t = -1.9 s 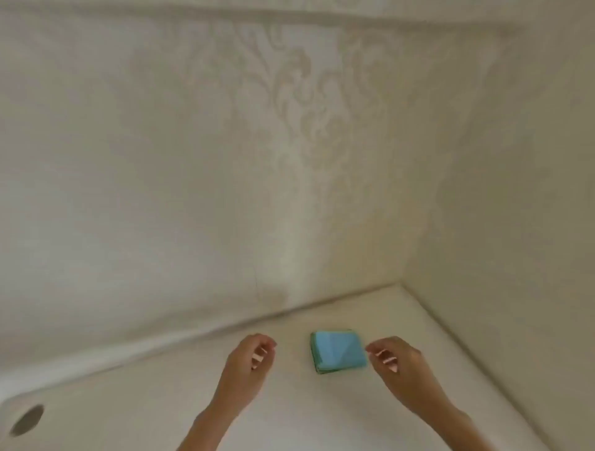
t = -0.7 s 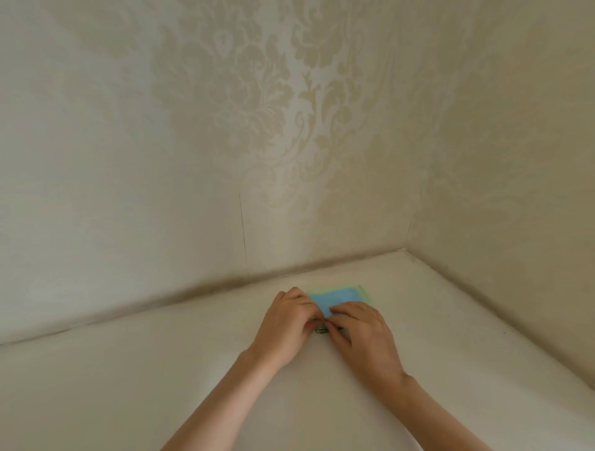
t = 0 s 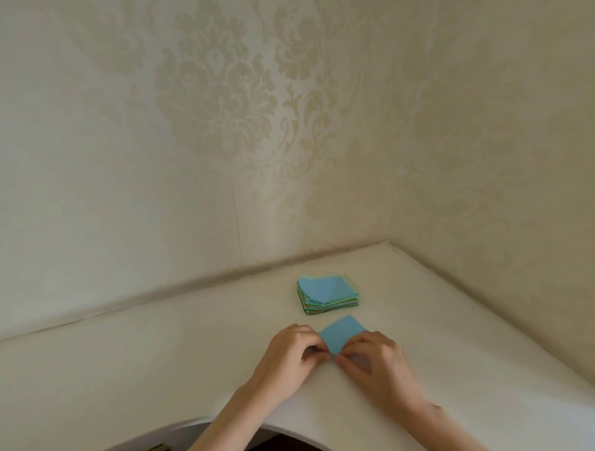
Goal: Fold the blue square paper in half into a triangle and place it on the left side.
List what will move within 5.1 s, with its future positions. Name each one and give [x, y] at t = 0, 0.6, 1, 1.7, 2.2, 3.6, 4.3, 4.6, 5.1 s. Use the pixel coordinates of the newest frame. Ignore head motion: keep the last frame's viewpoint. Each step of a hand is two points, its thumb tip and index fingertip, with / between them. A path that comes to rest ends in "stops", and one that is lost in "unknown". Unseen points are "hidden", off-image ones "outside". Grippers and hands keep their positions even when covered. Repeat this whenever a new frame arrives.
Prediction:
blue square paper: [341, 334] [337, 337] [331, 337] [341, 337] [342, 337] [330, 345] [328, 349] [332, 347] [291, 323]
left hand: [328, 353]/[330, 351] [320, 347]/[325, 331] [320, 359]/[329, 331] [336, 348]/[335, 342] [338, 347]/[322, 327] [326, 358]/[313, 357] [307, 341]/[309, 337] [329, 338]/[319, 323] [286, 321]/[283, 316]
right hand: [337, 357]/[340, 358] [339, 350]/[341, 343] [333, 341]/[339, 350] [346, 359]/[349, 358] [342, 348]/[352, 348] [333, 343]/[346, 351] [344, 350]/[347, 344] [343, 349]/[347, 347] [336, 316]/[336, 308]

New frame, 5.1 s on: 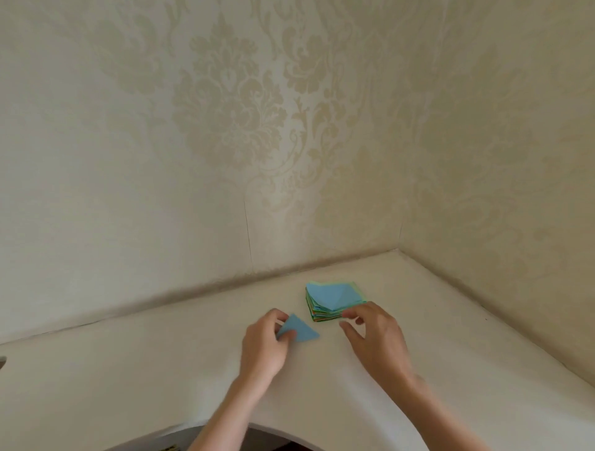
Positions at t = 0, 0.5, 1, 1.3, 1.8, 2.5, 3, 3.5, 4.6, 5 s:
blue square paper: [297, 329] [257, 298] stops
blue square paper: [334, 296] [327, 293] [329, 290] [329, 291] [347, 321] [345, 345] [343, 347] [344, 349] [351, 345] [351, 349]
left hand: [293, 327]/[291, 322] [254, 297]/[247, 287] [316, 304]/[321, 296] [316, 303]/[319, 304] [338, 337]/[335, 334] [339, 353]/[332, 339] [323, 366]/[335, 342] [323, 356]/[336, 352] [346, 353]/[331, 333] [329, 346]/[342, 347]
right hand: [342, 324]/[343, 316] [326, 312]/[325, 306] [326, 316]/[323, 313] [327, 308]/[326, 307] [343, 337]/[345, 338] [340, 363]/[347, 349] [334, 351]/[344, 353] [345, 351]/[354, 361] [347, 361]/[358, 348] [369, 355]/[353, 335]

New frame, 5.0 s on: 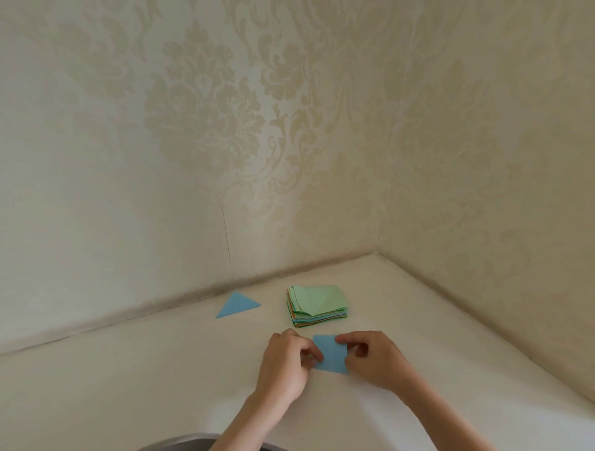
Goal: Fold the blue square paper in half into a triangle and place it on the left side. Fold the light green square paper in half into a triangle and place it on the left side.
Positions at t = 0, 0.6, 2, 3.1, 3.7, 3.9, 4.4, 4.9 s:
blue square paper: [332, 353] [331, 357] [316, 360] [249, 302] stops
light green square paper: [318, 299] [318, 299] [318, 299] [312, 296] [317, 315] [318, 338] [315, 346] [311, 350]
left hand: [311, 351]/[324, 352] [332, 394]/[327, 389] [306, 353]/[306, 347] [240, 301]/[239, 296] [312, 337]/[309, 321] [312, 362]/[308, 357] [308, 367]/[301, 368] [293, 366]/[300, 359]
right hand: [350, 358]/[334, 339] [344, 366]/[334, 354] [328, 363]/[335, 355] [311, 316]/[309, 319] [313, 337]/[319, 336] [310, 368]/[321, 370] [306, 372]/[316, 375] [307, 366]/[313, 363]

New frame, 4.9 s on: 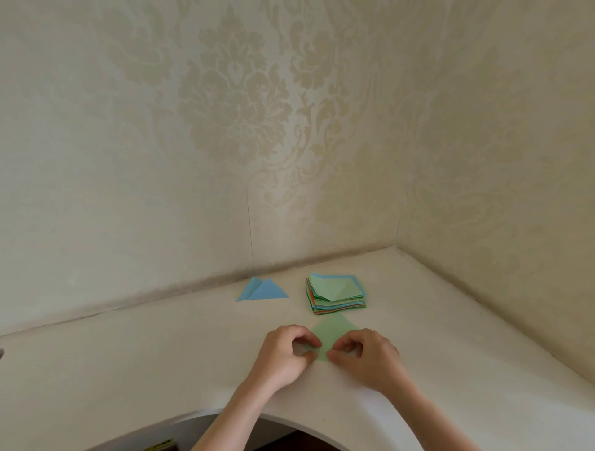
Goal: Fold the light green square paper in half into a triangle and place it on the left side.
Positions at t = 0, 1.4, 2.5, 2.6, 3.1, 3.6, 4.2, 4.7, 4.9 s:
light green square paper: [332, 336] [333, 336] [339, 343] [334, 343] [315, 342] [311, 342] [314, 344] [273, 291] [272, 292]
left hand: [314, 351]/[321, 344] [328, 338]/[318, 324] [334, 357]/[332, 362] [327, 363]/[326, 359] [302, 339]/[293, 344] [300, 341]/[286, 340] [313, 338]/[306, 325] [264, 291]/[262, 286] [265, 294]/[262, 290]
right hand: [327, 351]/[334, 349] [331, 351]/[349, 351] [346, 354]/[344, 344] [342, 354]/[341, 344] [323, 341]/[332, 346] [322, 344]/[338, 337] [326, 349]/[336, 345] [324, 305]/[325, 294] [324, 301]/[321, 299]

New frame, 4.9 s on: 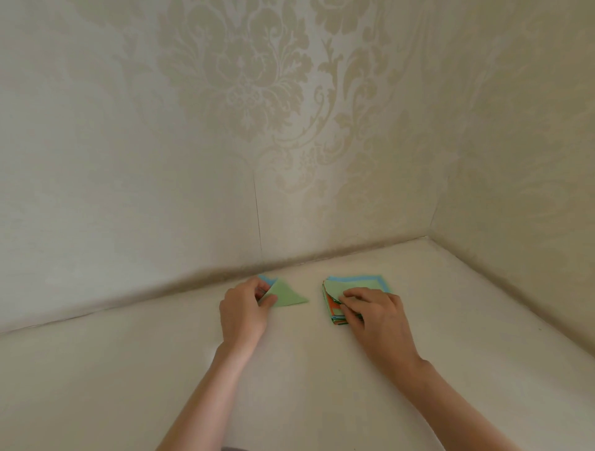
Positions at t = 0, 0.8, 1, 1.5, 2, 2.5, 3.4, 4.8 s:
light green square paper: [284, 295] [282, 311] stops
light green square paper: [351, 289] [364, 307] [369, 350] [364, 350] [358, 356] [362, 370] [363, 372] [357, 383]
left hand: [276, 296]/[272, 292] [354, 351]/[351, 329] [351, 374]/[351, 372] [355, 374]/[342, 376] [339, 372]/[342, 365] [342, 395]/[359, 373] [364, 386]/[347, 360] [337, 394]/[334, 393]
right hand: [346, 309]/[342, 305] [363, 337]/[368, 337] [362, 377]/[365, 376] [360, 378]/[365, 374] [364, 374]/[366, 366] [368, 370]/[378, 384] [362, 390]/[383, 401] [365, 385]/[371, 380]

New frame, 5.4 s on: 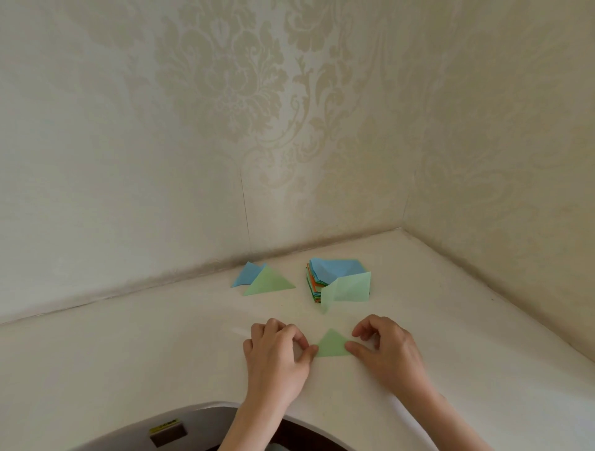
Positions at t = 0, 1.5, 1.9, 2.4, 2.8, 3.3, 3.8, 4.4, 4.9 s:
light green square paper: [332, 345] [276, 284] stops
light green square paper: [347, 288] [342, 291] [340, 333] [351, 329] [351, 325] [350, 331] [343, 332] [353, 335] [350, 330]
left hand: [318, 338]/[306, 340] [267, 283]/[262, 282] [318, 336]/[325, 314] [338, 346]/[335, 341] [342, 338]/[331, 338] [327, 334]/[331, 329] [325, 349]/[338, 327] [341, 359]/[353, 340] [345, 336]/[331, 317]
right hand: [345, 346]/[355, 338] [351, 279]/[349, 278] [343, 313]/[342, 313] [348, 362]/[353, 347] [346, 340]/[356, 349] [355, 345]/[351, 328] [345, 328]/[346, 336] [353, 363]/[356, 352] [353, 342]/[363, 348]

